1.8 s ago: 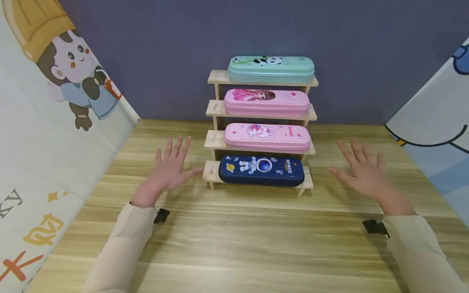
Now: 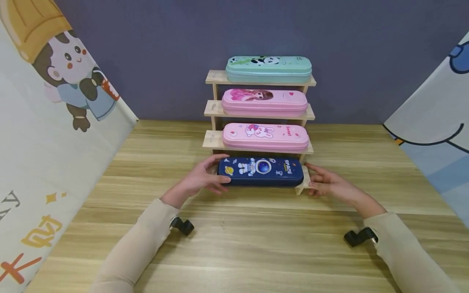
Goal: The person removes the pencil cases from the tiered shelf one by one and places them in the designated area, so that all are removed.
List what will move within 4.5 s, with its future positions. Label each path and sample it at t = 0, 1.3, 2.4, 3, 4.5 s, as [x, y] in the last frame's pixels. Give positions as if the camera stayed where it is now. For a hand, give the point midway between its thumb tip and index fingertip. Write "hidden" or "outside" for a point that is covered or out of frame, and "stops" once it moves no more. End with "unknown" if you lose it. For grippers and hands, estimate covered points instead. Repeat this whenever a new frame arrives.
navy astronaut pencil case: [260, 171] [227, 148] [165, 108] [138, 110] [132, 134]
left hand: [230, 168] [190, 156] [137, 129] [117, 131] [116, 144]

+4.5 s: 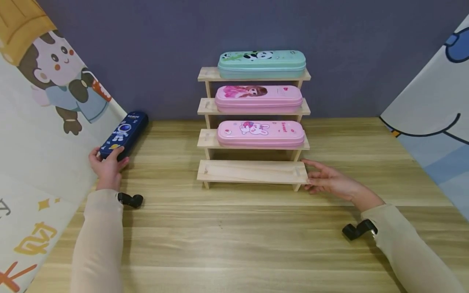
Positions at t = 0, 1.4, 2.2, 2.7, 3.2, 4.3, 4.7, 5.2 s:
left hand: [110, 146] [107, 153] [104, 139] [133, 127] [169, 121] [224, 128] [229, 130] [231, 135]

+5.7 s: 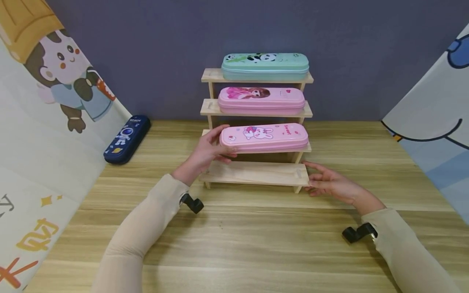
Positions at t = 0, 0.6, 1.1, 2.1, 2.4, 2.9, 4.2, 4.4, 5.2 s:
pink bunny pencil case: [264, 138] [257, 136] [246, 135] [222, 136] [213, 139] [202, 140] [161, 137] [160, 137] [158, 141]
left hand: [234, 136] [227, 135] [214, 137] [191, 141] [183, 146] [172, 148] [130, 150] [131, 151] [141, 159]

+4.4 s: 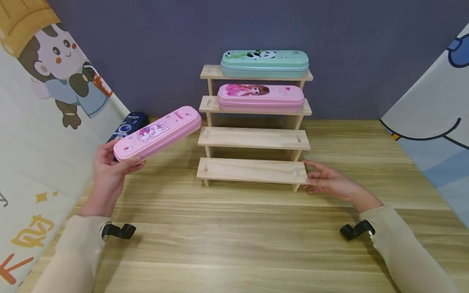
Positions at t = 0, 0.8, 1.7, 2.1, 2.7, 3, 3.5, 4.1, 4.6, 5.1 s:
pink bunny pencil case: [158, 134] [156, 139] [151, 135] stops
left hand: [129, 148] [139, 156] [141, 149] [138, 147] [139, 149] [139, 152] [140, 155] [138, 154] [129, 151] [132, 139]

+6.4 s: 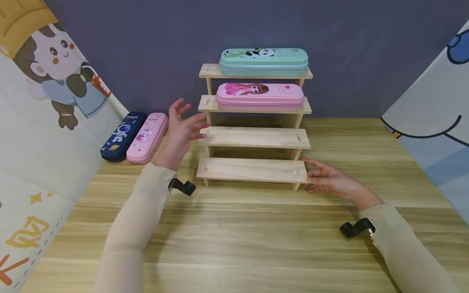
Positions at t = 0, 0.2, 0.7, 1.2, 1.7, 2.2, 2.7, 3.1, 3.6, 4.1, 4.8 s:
pink princess pencil case: [260, 95] [260, 95] [260, 95] [261, 95] [261, 95] [262, 95] [256, 95] [245, 98] [229, 105] [209, 111] [182, 111]
left hand: [195, 105] [202, 102] [215, 94] [226, 89] [231, 89] [231, 90] [224, 91] [211, 97] [196, 107] [176, 116] [152, 124]

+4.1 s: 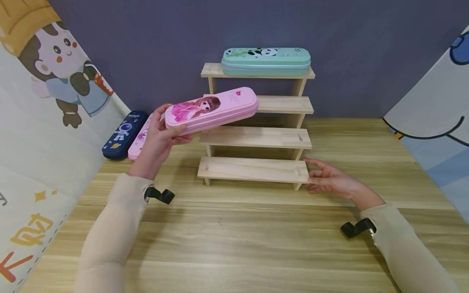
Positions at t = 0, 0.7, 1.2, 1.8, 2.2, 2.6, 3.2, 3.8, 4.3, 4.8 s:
pink princess pencil case: [211, 110] [184, 110] [170, 108] [162, 119] [163, 128] [171, 136] stops
left hand: [178, 115] [154, 123] [143, 125] [143, 134] [148, 143] [157, 148] [159, 152] [162, 153] [162, 155] [148, 146]

